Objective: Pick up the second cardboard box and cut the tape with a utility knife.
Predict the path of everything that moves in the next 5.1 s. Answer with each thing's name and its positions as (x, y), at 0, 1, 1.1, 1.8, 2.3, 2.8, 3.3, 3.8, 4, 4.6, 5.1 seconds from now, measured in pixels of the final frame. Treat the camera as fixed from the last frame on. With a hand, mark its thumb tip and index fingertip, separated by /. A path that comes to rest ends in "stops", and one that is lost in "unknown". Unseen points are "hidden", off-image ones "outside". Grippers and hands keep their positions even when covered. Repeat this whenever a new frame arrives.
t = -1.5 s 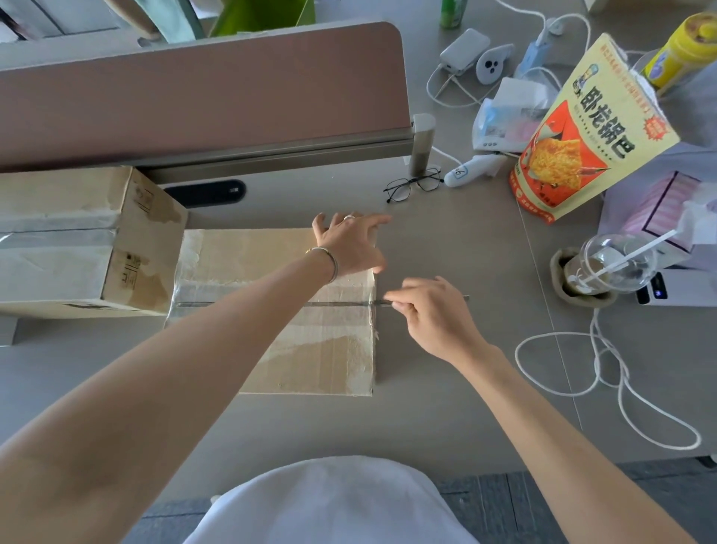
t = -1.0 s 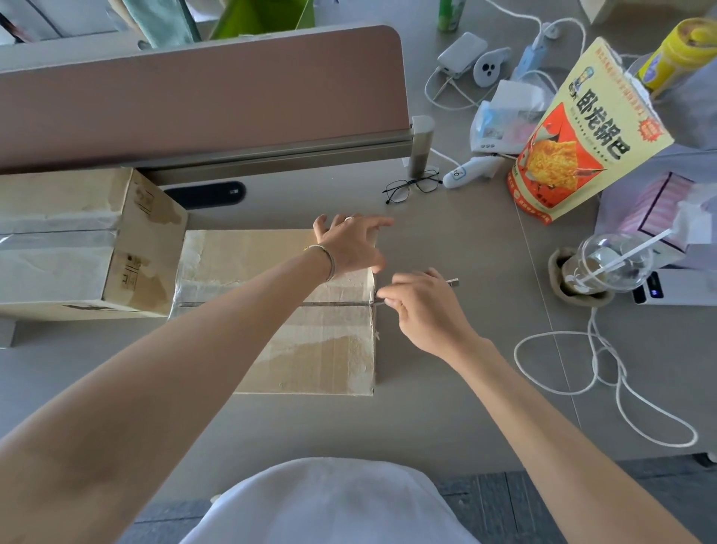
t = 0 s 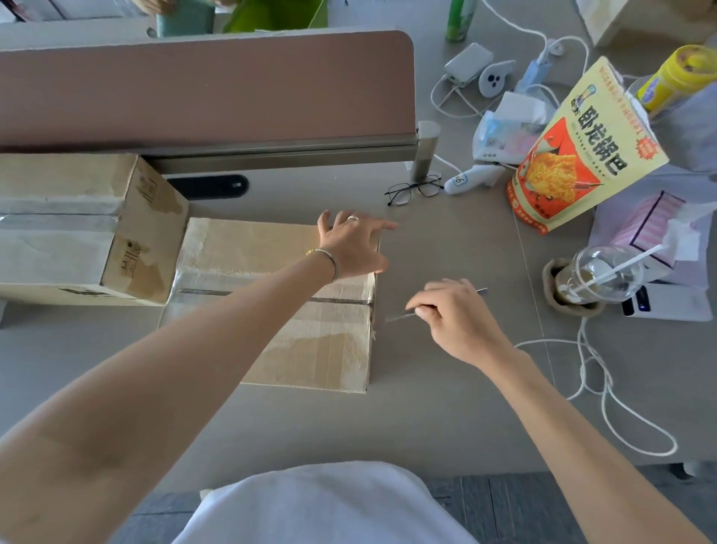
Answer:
brown cardboard box: (272, 303) (267, 303) (264, 300) (281, 312) (274, 301) (291, 298) (296, 295) stops
slim metal utility knife: (437, 305) (364, 239) (355, 257) (387, 291) (377, 244) (416, 235) (440, 304) (426, 302) (426, 311) (439, 318) (437, 299)
left hand: (382, 263)/(396, 226) (241, 243)/(232, 222) (280, 246)/(284, 202) (286, 250)/(293, 209) (268, 263)/(257, 225) (271, 275)/(248, 239) (413, 266)/(412, 236) (409, 264)/(426, 234) (411, 265)/(425, 239) stops
right hand: (425, 305)/(408, 313) (326, 246)/(341, 244) (317, 259)/(335, 262) (338, 279)/(364, 289) (324, 234)/(359, 249) (392, 224)/(389, 216) (430, 299)/(429, 309) (424, 298)/(417, 304) (424, 307)/(417, 315) (421, 316)/(419, 328) (419, 307)/(406, 313)

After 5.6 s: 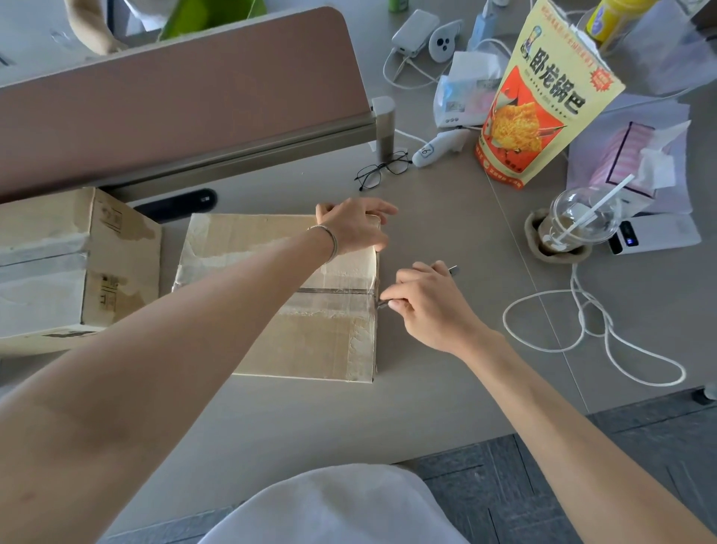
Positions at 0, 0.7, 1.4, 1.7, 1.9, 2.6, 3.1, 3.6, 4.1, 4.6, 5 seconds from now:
brown cardboard box: (278, 296) (273, 300) (281, 311) (283, 317) (281, 315) (283, 314) (279, 313) (279, 312) (276, 311) stops
slim metal utility knife: (417, 287) (382, 236) (343, 241) (363, 285) (362, 288) (250, 230) (249, 230) (242, 221) (242, 228) (239, 232) (246, 253)
left hand: (383, 244)/(400, 217) (295, 261)/(292, 222) (211, 284)/(202, 249) (235, 249)/(239, 213) (225, 227)/(235, 211) (225, 221)/(229, 224) (222, 219)/(228, 224) (221, 215)/(227, 222) (218, 214)/(224, 221) (217, 213)/(223, 221) (206, 211)/(221, 219)
right hand: (397, 299)/(383, 307) (375, 241)/(365, 238) (298, 248)/(330, 240) (312, 275)/(352, 280) (313, 279)/(350, 284) (245, 233)/(245, 215) (245, 229)/(251, 231) (235, 225)/(236, 214) (242, 227)/(237, 220) (244, 234)/(245, 238) (250, 252)/(242, 249)

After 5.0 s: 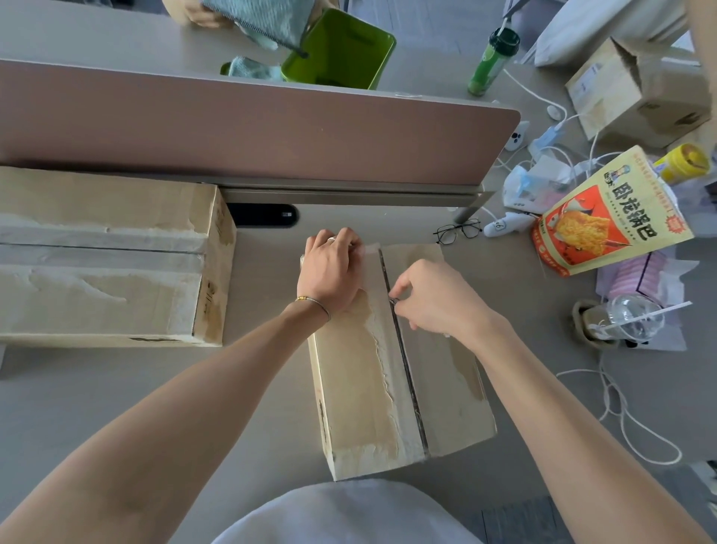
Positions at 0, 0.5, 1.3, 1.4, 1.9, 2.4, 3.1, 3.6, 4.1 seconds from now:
brown cardboard box: (398, 357) (397, 354) (395, 351) (393, 349) (392, 348) (391, 347) (387, 346) (385, 344) (396, 355)
slim metal utility knife: (399, 301) (402, 322) (420, 374) (418, 381) (432, 409) (440, 438) (450, 466) (467, 475) (512, 353)
left hand: (352, 247)/(352, 254) (352, 246)/(352, 252) (350, 246)/(351, 251) (350, 247)/(351, 250) (348, 245)/(350, 248) (347, 245)/(349, 246) (346, 246)/(348, 248) (345, 249)/(348, 251) (366, 353)/(378, 326)
right hand: (408, 301)/(390, 294) (410, 325)/(393, 318) (431, 367)/(412, 362) (427, 377)/(409, 371) (451, 402)/(433, 399) (458, 433)/(440, 426) (458, 460)/(441, 453) (485, 471)/(451, 464) (506, 358)/(491, 334)

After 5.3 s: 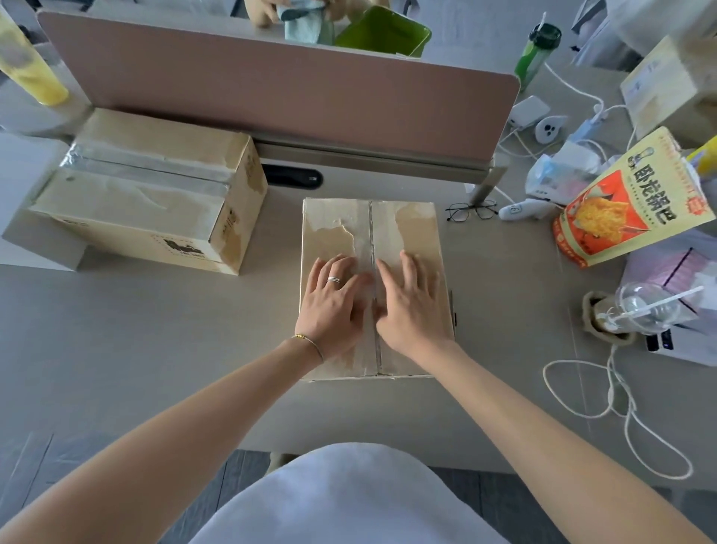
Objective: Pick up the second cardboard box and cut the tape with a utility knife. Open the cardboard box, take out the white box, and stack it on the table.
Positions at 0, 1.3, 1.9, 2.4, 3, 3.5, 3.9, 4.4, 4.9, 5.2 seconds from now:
brown cardboard box: (374, 289) (388, 289) (375, 286) (384, 287) (388, 303) (390, 300) (396, 303) (389, 306) (399, 297) (407, 302)
left hand: (357, 302)/(368, 285) (368, 305)/(372, 300) (273, 244)/(269, 256) (312, 290)/(312, 266) (328, 288)/(339, 253) (364, 306)/(384, 281) (307, 258)/(349, 249) (294, 276)/(295, 249) (309, 263)/(316, 272) (312, 272)/(321, 240)
right hand: (385, 311)/(384, 259) (454, 293)/(467, 262) (451, 288)/(459, 249) (454, 294)/(458, 256) (429, 239)/(393, 213) (406, 292)/(395, 244) (485, 269)/(452, 244) (486, 299)/(505, 275) (488, 285)/(474, 279) (498, 289)/(498, 258)

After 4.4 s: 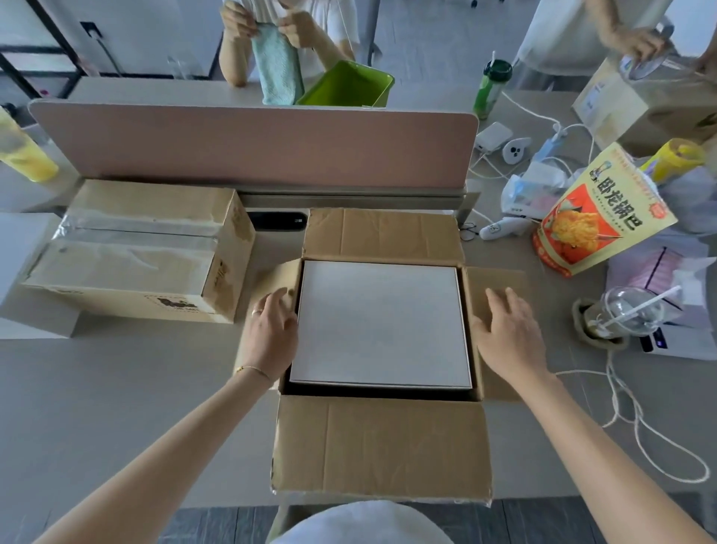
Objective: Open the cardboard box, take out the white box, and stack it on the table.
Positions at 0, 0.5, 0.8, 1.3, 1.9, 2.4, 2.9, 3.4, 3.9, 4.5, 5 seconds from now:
brown cardboard box: (381, 342) (390, 332) (397, 337) stops
white box: (381, 323) (381, 323) (381, 323) (388, 313) (390, 311) (390, 312) (396, 310) (402, 290) (411, 278) (307, 259) (35, 311)
left hand: (287, 320)/(286, 294) (301, 306)/(308, 314) (304, 315)/(310, 283) (320, 299)/(313, 286) (328, 308)/(306, 289) (328, 284)/(307, 277) (319, 297)/(323, 283) (319, 272)/(313, 258) (309, 268)/(341, 269) (162, 255)/(206, 258) outside
right hand: (477, 321)/(491, 295) (476, 307)/(462, 302) (486, 311)/(482, 281) (449, 308)/(452, 290) (446, 306)/(458, 286) (456, 304)/(453, 308) (465, 311)/(458, 311) (494, 280)/(471, 286) (505, 257)/(480, 243) (411, 214)/(386, 197) (138, 256)/(109, 257)

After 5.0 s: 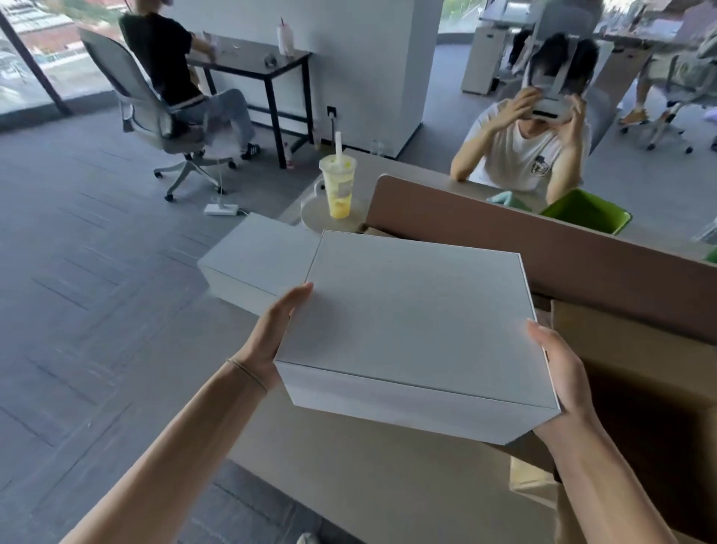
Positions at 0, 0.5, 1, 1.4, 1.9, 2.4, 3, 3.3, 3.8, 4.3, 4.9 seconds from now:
brown cardboard box: (633, 426) (633, 426) (633, 426) (633, 426) (633, 426) (633, 426) (633, 426) (633, 426) (633, 426) (702, 436) outside
white box: (417, 331) (340, 276) (298, 246) (296, 247) (285, 244) (275, 242) stops
left hand: (316, 287)/(340, 296) (230, 218)/(250, 228) (205, 183)/(215, 191) (212, 185)/(222, 189) unknown
right hand: (526, 324)/(499, 316) (400, 250)/(384, 244) (334, 223)/(319, 218) (314, 222)/(319, 222) unknown

